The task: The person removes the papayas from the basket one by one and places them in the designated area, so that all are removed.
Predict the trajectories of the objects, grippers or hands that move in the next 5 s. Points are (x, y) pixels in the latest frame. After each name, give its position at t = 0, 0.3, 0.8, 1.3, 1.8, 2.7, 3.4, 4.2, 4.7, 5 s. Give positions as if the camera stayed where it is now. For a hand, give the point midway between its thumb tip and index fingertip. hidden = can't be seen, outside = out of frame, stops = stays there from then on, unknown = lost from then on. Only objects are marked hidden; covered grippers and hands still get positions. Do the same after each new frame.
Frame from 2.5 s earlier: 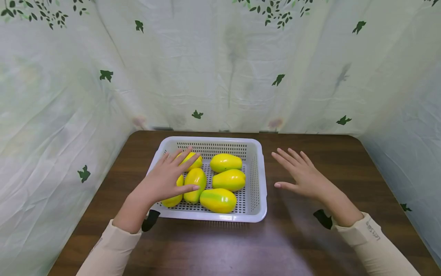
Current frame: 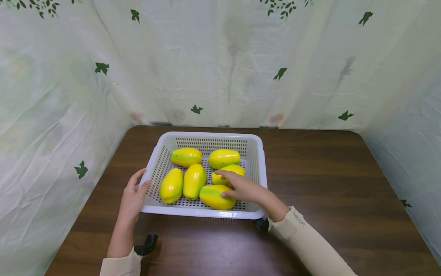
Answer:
yellow-green papaya: (217, 197) (218, 197) (217, 195) (214, 183) (219, 167) (266, 148) (279, 163) (277, 166) (281, 167) (281, 166)
right hand: (211, 184) (211, 190) (212, 191) (211, 182) (220, 168) (266, 153) (277, 163) (276, 165) (280, 161) (283, 155)

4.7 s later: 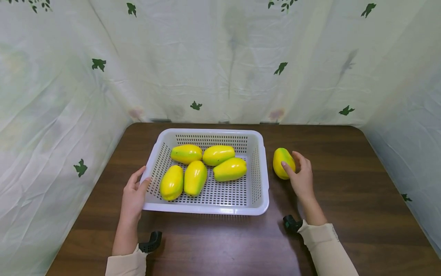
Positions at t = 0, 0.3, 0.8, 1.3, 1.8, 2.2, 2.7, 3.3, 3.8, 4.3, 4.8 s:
yellow-green papaya: (230, 169) (230, 169) (230, 169) (230, 169) (230, 169) (230, 169) (230, 169) (228, 171) (226, 170) (222, 166) (222, 156)
right hand: (281, 157) (284, 151) (276, 139) (246, 132) (226, 134) (219, 142) (219, 151) (219, 163) (218, 165) (216, 161) (218, 150)

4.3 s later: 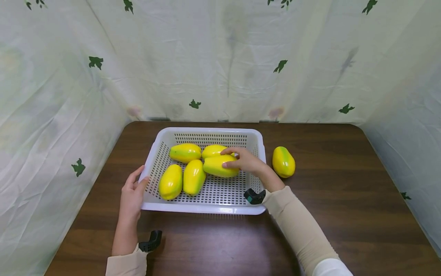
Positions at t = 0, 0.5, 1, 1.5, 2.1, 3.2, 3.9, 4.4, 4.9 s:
yellow-green papaya: (221, 166) (221, 155) (227, 144) (241, 136) (275, 136) (304, 158) (303, 162) stops
right hand: (216, 160) (217, 149) (225, 138) (243, 133) (276, 134) (305, 155) (304, 158) (306, 152) (306, 141)

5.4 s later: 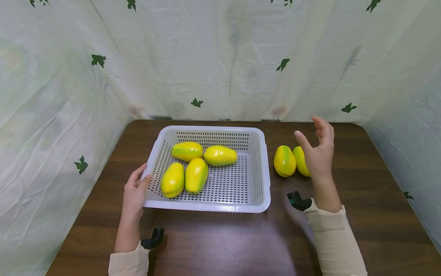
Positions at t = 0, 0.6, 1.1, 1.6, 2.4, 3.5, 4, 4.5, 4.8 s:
yellow-green papaya: (220, 155) (220, 155) (220, 155) (220, 155) (220, 155) (216, 147) (217, 140) (220, 133) (223, 130)
right hand: (297, 125) (259, 116) (225, 121) (208, 133) (211, 152) (211, 143) (213, 137) (217, 132) (222, 130)

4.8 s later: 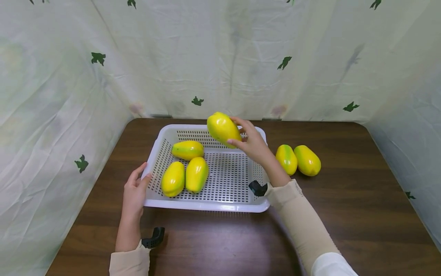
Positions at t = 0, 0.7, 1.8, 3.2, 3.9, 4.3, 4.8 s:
yellow-green papaya: (224, 130) (252, 125) (315, 137) (328, 162) stops
right hand: (223, 129) (253, 125) (313, 136) (328, 159) (326, 156) (321, 149) (311, 137)

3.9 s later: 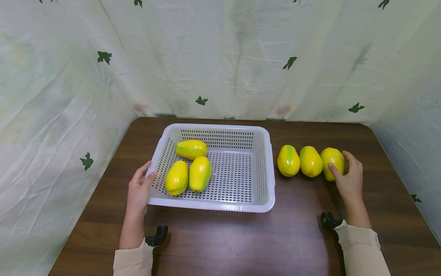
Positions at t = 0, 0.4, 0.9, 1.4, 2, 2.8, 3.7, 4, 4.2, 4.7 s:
right hand: (331, 157) (326, 150) (316, 137) (296, 124) (259, 118) (206, 129) (193, 161) (194, 166) stops

